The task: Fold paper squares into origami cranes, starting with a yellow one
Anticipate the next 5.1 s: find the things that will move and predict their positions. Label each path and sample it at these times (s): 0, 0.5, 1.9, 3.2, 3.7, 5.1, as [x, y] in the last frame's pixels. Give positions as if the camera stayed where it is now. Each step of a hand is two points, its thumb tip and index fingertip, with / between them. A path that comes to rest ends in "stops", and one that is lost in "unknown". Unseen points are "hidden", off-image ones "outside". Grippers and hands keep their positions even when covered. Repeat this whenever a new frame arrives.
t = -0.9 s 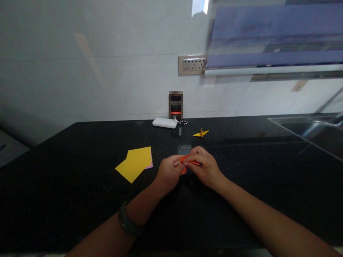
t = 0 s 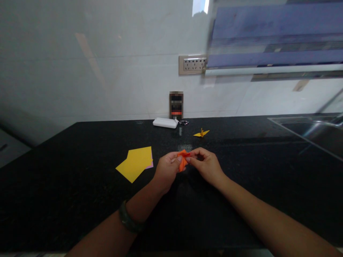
orange folded origami paper: [183, 159] [184, 160] [190, 165] [192, 152] [182, 156] [187, 157]
left hand: [185, 157]/[186, 154] [186, 157]/[186, 155] [193, 167]/[194, 166] [186, 155]/[184, 170] [185, 155]/[189, 156] [190, 160]/[190, 154]
right hand: [188, 158]/[188, 157] [188, 157]/[189, 159] [192, 149]/[196, 158] [194, 149]/[197, 156] [194, 157]/[187, 156] [191, 154]/[191, 155]

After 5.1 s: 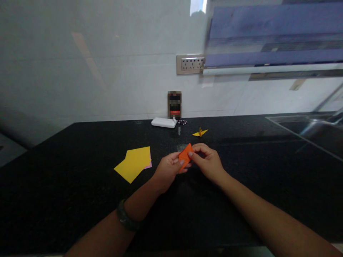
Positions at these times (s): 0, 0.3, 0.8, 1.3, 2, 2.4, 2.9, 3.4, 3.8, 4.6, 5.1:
left hand: [188, 160]/[188, 154] [188, 159]/[189, 153] [187, 161]/[189, 156] [177, 152]/[185, 153] [188, 160]/[192, 159] [188, 159]/[192, 162] [182, 156]/[187, 154] [182, 153]/[189, 156] [181, 152]/[187, 156] stops
right hand: [190, 154]/[189, 155] [188, 160]/[183, 159] [189, 164]/[180, 161] [190, 162]/[181, 159] [188, 156]/[185, 158] [187, 158]/[184, 158] [187, 161]/[181, 160] [188, 164]/[180, 163] [189, 163]/[183, 161] [186, 166]/[180, 165] [183, 169]/[180, 168]

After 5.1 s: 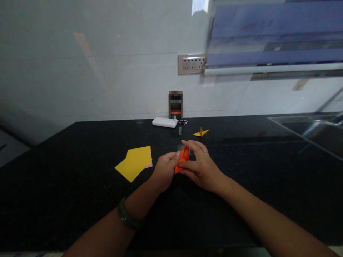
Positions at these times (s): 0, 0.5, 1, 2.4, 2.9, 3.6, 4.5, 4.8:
orange folded origami paper: [182, 158] [180, 157] [185, 161] [185, 160] [189, 171] [185, 156] [187, 157] [188, 157]
left hand: [181, 153]/[185, 158] [178, 150]/[183, 155] [187, 160]/[188, 159] [187, 158]/[187, 165] [190, 162]/[187, 168] [184, 157]/[180, 159] [186, 160]/[188, 162] [186, 160]/[188, 161]
right hand: [184, 169]/[180, 168] [188, 156]/[194, 162] [188, 157]/[191, 169] [185, 157]/[190, 164] [188, 168]/[195, 171] [187, 158]/[186, 152] [192, 153]/[189, 150] [194, 149]/[190, 149]

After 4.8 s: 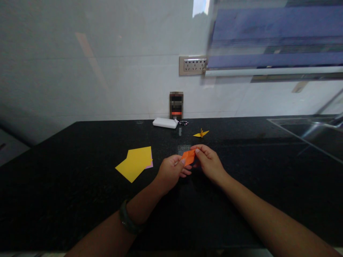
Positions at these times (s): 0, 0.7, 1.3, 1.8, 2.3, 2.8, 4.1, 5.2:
orange folded origami paper: [189, 157] [192, 155] [186, 155] [186, 164] [187, 165] [187, 166] [185, 159] [187, 162]
right hand: [195, 149]/[191, 150] [188, 156]/[189, 157] [189, 156]/[195, 146] [189, 156]/[188, 158] [190, 156]/[188, 157] [191, 155]/[189, 160] [187, 163]/[184, 160] [188, 164]/[181, 163]

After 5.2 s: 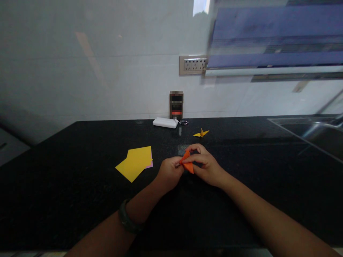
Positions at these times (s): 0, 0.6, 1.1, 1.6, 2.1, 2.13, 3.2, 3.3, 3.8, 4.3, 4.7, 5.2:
orange folded origami paper: [187, 162] [186, 161] [187, 163] [187, 162] [187, 164] [187, 164] [188, 167] [188, 167] [187, 170] [188, 169] [184, 164] [184, 165]
left hand: [188, 166]/[191, 166] [191, 170]/[192, 171] [194, 171]/[192, 174] [192, 172]/[191, 171] [193, 174]/[190, 176] [193, 174]/[190, 176] [190, 164]/[189, 173] [190, 164]/[191, 173] [191, 166]/[188, 171] [191, 165]/[193, 171] [185, 157]/[189, 162] [184, 158]/[183, 162]
right hand: [188, 164]/[181, 163] [188, 164]/[180, 165] [190, 161]/[187, 168] [186, 164]/[185, 165] [187, 160]/[187, 169] [187, 160]/[188, 170] [188, 156]/[191, 160] [188, 156]/[191, 158] [187, 159]/[192, 164] [189, 155]/[193, 166] [186, 158]/[189, 164] [184, 162]/[189, 169]

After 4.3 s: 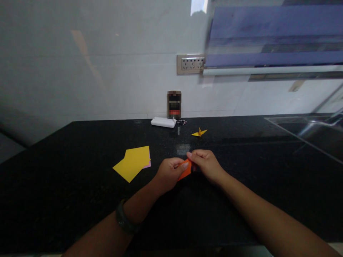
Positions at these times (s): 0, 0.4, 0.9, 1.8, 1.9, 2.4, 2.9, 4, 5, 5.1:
orange folded origami paper: [186, 168] [181, 164] [182, 164] [187, 154] [189, 155] [187, 159] [184, 159] [178, 158] stops
left hand: [189, 165]/[191, 170] [183, 156]/[186, 161] [182, 158]/[181, 161] [184, 158]/[184, 161] [185, 159]/[185, 162] [185, 159]/[185, 166] [181, 157]/[180, 164] [184, 159]/[183, 157] stops
right hand: [186, 155]/[191, 165] [183, 158]/[187, 163] [181, 162]/[187, 169] [185, 157]/[184, 158] [185, 157]/[183, 158] [188, 151]/[188, 163] [188, 151]/[194, 161] [187, 157]/[185, 157] [188, 158]/[182, 155] [188, 157]/[182, 154]

